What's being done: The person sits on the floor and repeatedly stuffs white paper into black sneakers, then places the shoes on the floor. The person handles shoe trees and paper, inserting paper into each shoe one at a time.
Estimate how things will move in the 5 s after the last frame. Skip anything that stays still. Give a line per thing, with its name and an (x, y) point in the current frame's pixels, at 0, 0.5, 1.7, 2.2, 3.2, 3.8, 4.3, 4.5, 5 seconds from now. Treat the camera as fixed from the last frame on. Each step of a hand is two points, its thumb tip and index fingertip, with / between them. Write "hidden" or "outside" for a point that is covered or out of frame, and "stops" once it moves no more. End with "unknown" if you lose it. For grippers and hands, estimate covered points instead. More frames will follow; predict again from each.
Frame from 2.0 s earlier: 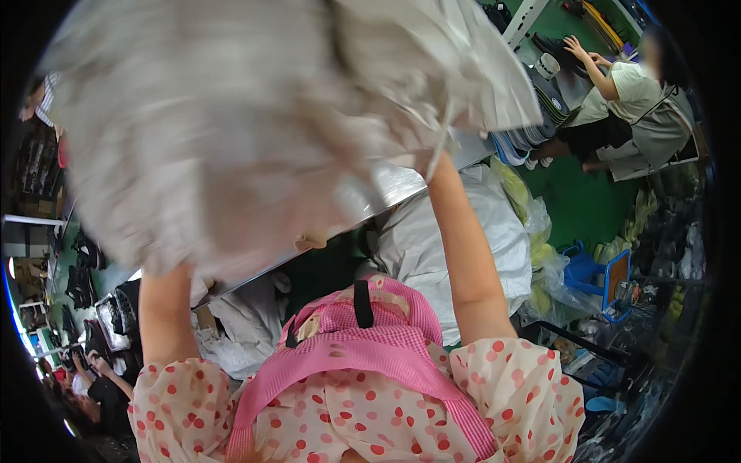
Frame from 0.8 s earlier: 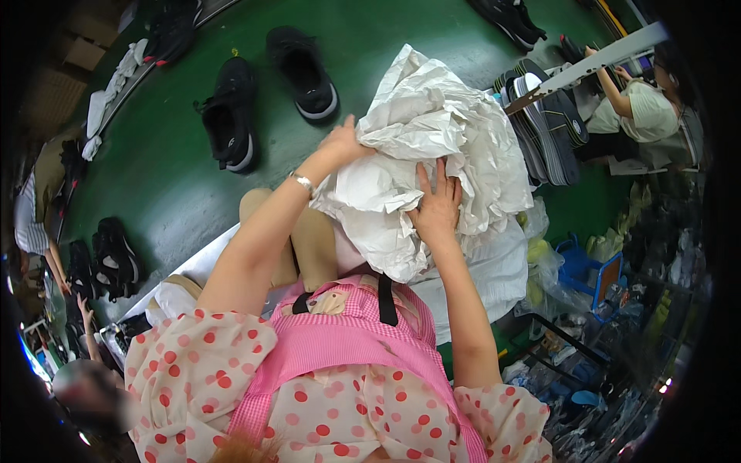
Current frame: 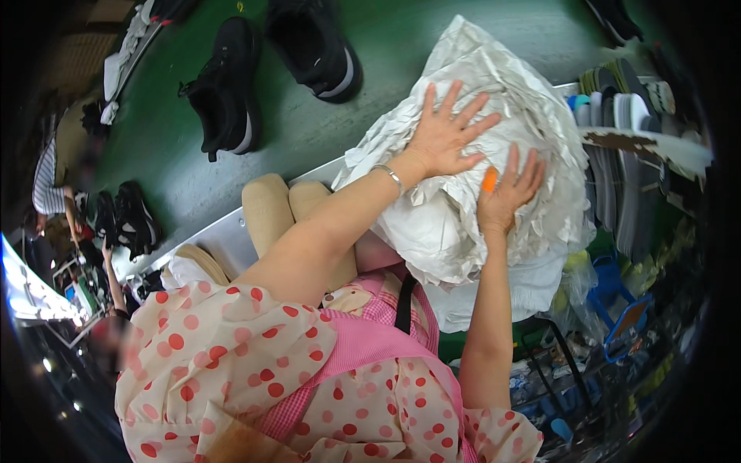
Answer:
stack of crumpled white paper: (469, 162) (476, 155) (496, 156) (420, 217) stops
white paper sheet: hidden hidden hidden hidden hidden (450, 181) (457, 145) (452, 176) (390, 276)
tan shoe form: (269, 212) (269, 212) (269, 212) (280, 241) (260, 262) (245, 273) (289, 315) (326, 298) (209, 274)
black sneaker, left shoe: (226, 90) (226, 90) (221, 99) (206, 139) stops
black sneaker, right shoe: (313, 46) (313, 46) (232, 68) (195, 139) stops
left hand: (482, 158)/(497, 117) (477, 150)/(490, 119) (294, 120)/(290, 104) (270, 192)/(278, 175) (247, 195)/(265, 187) (209, 228)/(228, 217) (295, 236)/(327, 233) (342, 201)/(373, 224) (193, 172)/(213, 168)
right hand: (491, 166)/(512, 146) (522, 144)/(527, 129) (505, 177)/(503, 156) (407, 188)/(399, 156) (245, 242)/(245, 216) (415, 191)/(421, 158) (485, 104)/(483, 83) (490, 124)/(494, 98) (614, 199)/(599, 144)

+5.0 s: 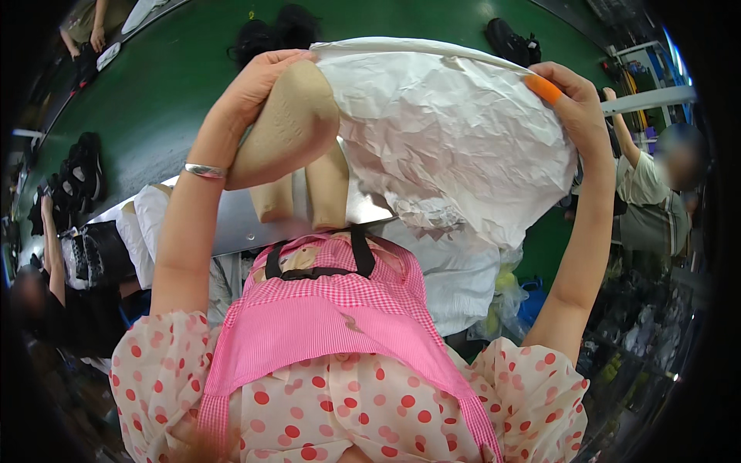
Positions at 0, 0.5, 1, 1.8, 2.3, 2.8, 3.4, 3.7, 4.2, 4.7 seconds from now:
white paper sheet: (446, 133) (413, 70) (263, 78) (271, 122) (263, 124) (255, 127) (246, 132) (236, 130) (235, 127) (223, 129)
tan shoe form: (286, 125) (307, 188) hidden hidden hidden hidden hidden hidden hidden hidden
left hand: (310, 56)/(319, 64) (268, 130)/(305, 135) (240, 90)/(268, 75) (250, 109)/(263, 93) (222, 102)/(252, 84) (182, 115)/(247, 84) (208, 119)/(243, 95) (202, 124)/(236, 99) (211, 121)/(244, 105) (189, 126)/(212, 104)
right hand: (533, 83)/(526, 74) (463, 35)/(459, 15) (284, 200)/(261, 177) (259, 124)/(305, 48) (253, 139)/(300, 61) (250, 147)/(286, 62) (237, 144)/(276, 62) (224, 160)/(255, 60) (219, 151)/(256, 51) (222, 151)/(253, 55)

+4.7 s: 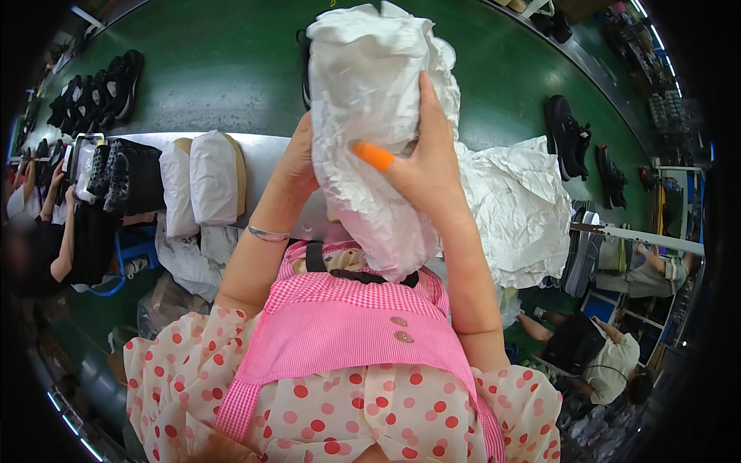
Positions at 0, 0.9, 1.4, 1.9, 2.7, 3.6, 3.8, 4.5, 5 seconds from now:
white paper sheet: (376, 133) (376, 122) (390, 150) (405, 135) (398, 149) (384, 226) (379, 208) (400, 176) (380, 154)
left hand: (335, 108)/(358, 95) (331, 72)/(351, 74) (348, 74)/(357, 71) (393, 78)/(380, 69) (373, 123)/(377, 121) (393, 182)/(376, 148) (375, 163)/(375, 152) (363, 96)/(391, 102) (332, 74)/(352, 65)
right hand: (359, 152)/(429, 77) (395, 115)/(427, 77) (427, 111)/(413, 107) (415, 93)/(452, 85) (423, 150)/(409, 125) (408, 121)/(412, 126) (425, 107)/(422, 89) (457, 119)/(401, 110) (424, 147)/(397, 141)

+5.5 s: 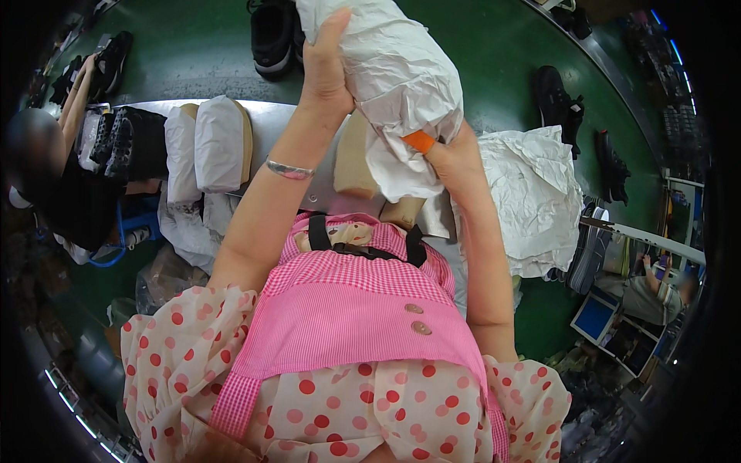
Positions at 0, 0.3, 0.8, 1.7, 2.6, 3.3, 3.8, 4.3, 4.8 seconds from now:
white paper sheet: (394, 81) (388, 73) (387, 97) (336, 54) (418, 81) (423, 83) (436, 81) (470, 142) (474, 196)
left hand: (346, 11)/(356, 4) (327, 11)/(341, 6) (319, 12)/(346, 4) (278, 28)/(307, 15) (417, 104)/(413, 73) (400, 73)/(418, 70) (409, 90)/(426, 90) (449, 131)/(460, 147) (462, 171)/(448, 175)
right hand: (403, 131)/(418, 104) (405, 141)/(431, 101) (442, 167)/(393, 132) (398, 124)/(422, 98) (447, 112)/(414, 99) (492, 125)/(452, 102) (485, 123)/(462, 102) (510, 188)/(527, 179) (542, 190)/(553, 184)

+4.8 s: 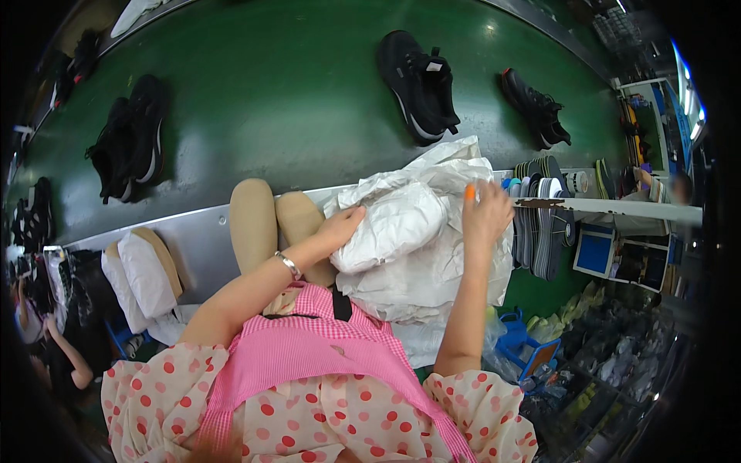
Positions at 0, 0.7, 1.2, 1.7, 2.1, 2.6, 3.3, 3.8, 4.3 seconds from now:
white paper sheet: (390, 226) (393, 246) (355, 247) (310, 292) (303, 313) (294, 297) (221, 228) (205, 159) (195, 137)
black sneakers with white tag: (418, 87) (462, 86) (444, 81) stops
left hand: (364, 208)/(359, 212) (364, 227)/(360, 228) (312, 229)/(324, 232) (266, 295)/(288, 291) (270, 301)/(273, 285) (262, 287)/(273, 280) (189, 224)/(218, 205) (209, 217)/(194, 201) (177, 184)/(156, 163)
right hand: (464, 192)/(477, 178) (484, 118)/(493, 103) (420, 211)/(415, 207) (328, 225)/(323, 220) (275, 264)/(307, 252) (288, 218)/(299, 235) (246, 297)/(264, 246) (247, 176)/(239, 178) (205, 164)/(217, 157)

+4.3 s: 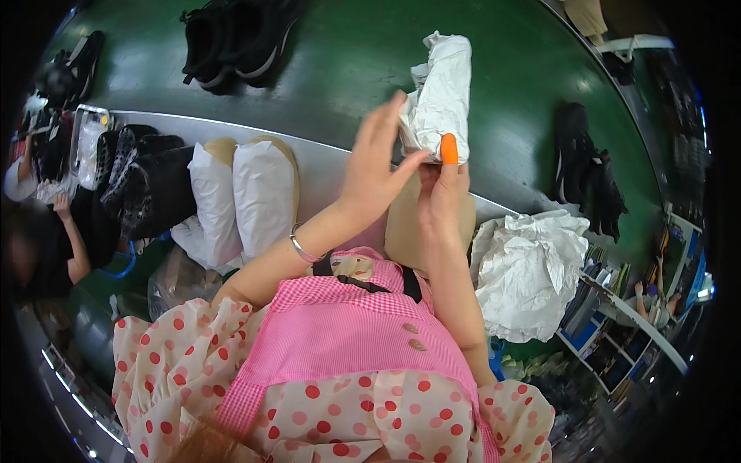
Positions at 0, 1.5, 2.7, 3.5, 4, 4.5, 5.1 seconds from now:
white paper sheet: (440, 98) (505, 152) (496, 187) (462, 194) (448, 182) (438, 170) (441, 164)
black sneaker, left shoe: (210, 46) (349, 45) (411, 67) (411, 68) (403, 59) (398, 60) (392, 63)
black sneaker, right shoe: (264, 38) (400, 61) (473, 72) (455, 70) stops
left hand: (424, 143)/(409, 103) (391, 65)/(372, 58) (439, 95)/(430, 94) (407, 92)/(410, 83) (403, 90)/(407, 86) (397, 85)/(388, 82) (395, 65)/(402, 33)
right hand: (453, 140)/(445, 131) (508, 198)/(515, 191) (502, 250)/(540, 220) (475, 251)/(508, 218) (462, 241)/(498, 202) (449, 225)/(487, 187) (465, 222)/(499, 183)

